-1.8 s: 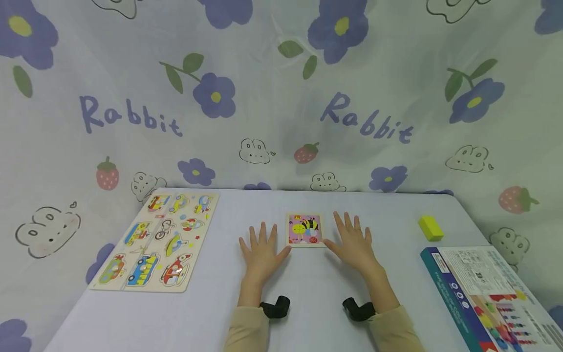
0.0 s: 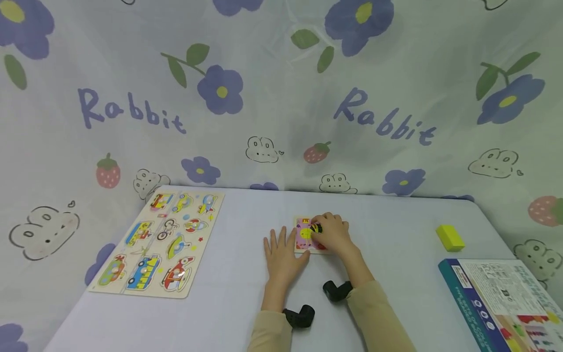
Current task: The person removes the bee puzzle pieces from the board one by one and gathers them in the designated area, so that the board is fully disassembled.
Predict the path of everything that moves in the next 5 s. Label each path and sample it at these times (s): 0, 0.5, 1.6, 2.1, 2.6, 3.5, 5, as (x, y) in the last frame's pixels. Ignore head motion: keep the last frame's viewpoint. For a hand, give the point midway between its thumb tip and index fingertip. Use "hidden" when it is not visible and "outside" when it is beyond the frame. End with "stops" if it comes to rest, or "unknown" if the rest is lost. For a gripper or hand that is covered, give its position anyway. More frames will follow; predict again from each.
pink corner puzzle piece with orange mark: (302, 222) (302, 222) (302, 222) (301, 221) (306, 219) (332, 217) (348, 227)
right hand: (307, 229) (298, 227) (298, 227) (297, 226) (298, 221) (329, 218) (349, 226)

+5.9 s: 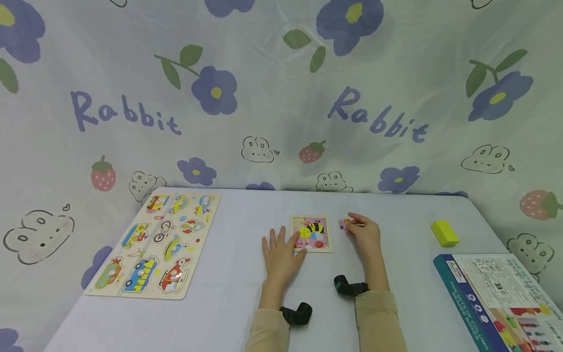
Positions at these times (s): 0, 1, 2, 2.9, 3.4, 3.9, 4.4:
right hand: (344, 221) (315, 219) (297, 225) (297, 224) (303, 220) (304, 221) (309, 215)

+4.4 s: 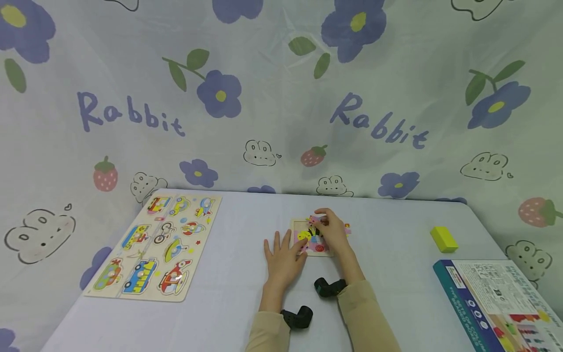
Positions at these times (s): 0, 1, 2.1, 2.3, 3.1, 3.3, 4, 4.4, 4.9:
pink edge puzzle piece with antennae: (314, 219) (337, 220) (360, 224) (361, 225) stops
right hand: (310, 219) (337, 220) (364, 222) (366, 223) (364, 224) (365, 224) (355, 218) (346, 217) (335, 217)

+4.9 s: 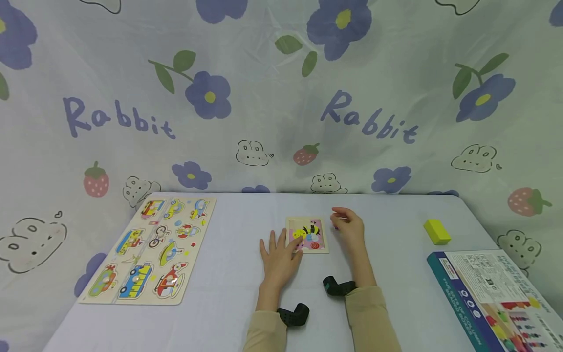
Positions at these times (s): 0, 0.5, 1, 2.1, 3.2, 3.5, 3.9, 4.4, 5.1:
pink corner puzzle piece with bee wing: (316, 225) (316, 225) (316, 225) hidden (316, 225) (316, 221) (321, 216) (327, 214) (340, 215)
right hand: (329, 214) (318, 217) (312, 220) (306, 229) (311, 224) (312, 220) (318, 216) (327, 213) (342, 212)

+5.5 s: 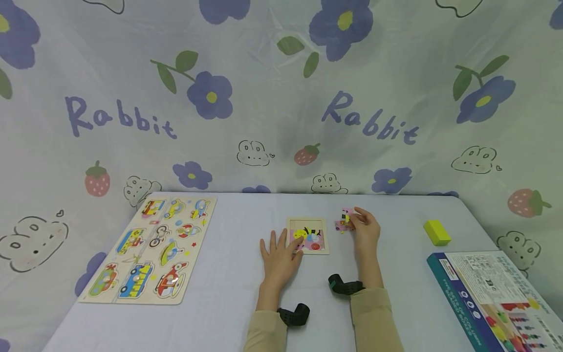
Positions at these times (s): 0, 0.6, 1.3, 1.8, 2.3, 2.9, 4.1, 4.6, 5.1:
pink corner puzzle piece with bee wing: (347, 215) (359, 218) (369, 226) (366, 225) (362, 225) hidden (363, 226) stops
right hand: (350, 213) (362, 214) (372, 221) (370, 223) (369, 223) (358, 216) (322, 213) (304, 219) (295, 230)

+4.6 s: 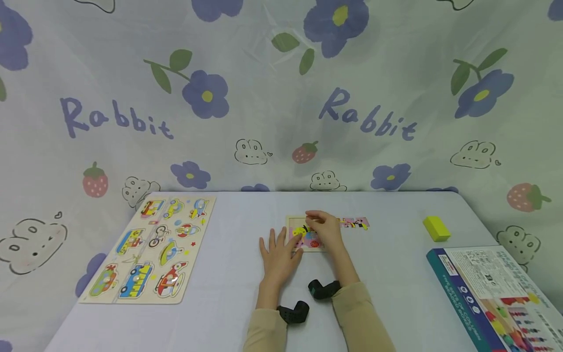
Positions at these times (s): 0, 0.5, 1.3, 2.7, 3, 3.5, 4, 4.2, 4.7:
puzzle piece with yellow bee face: (297, 232) (297, 232) (298, 232) (319, 214) (331, 215) (337, 223) (339, 229) stops
right hand: (302, 217) (293, 229) (291, 235) (318, 214) (330, 214) (338, 222) (340, 226) (339, 230) (339, 231)

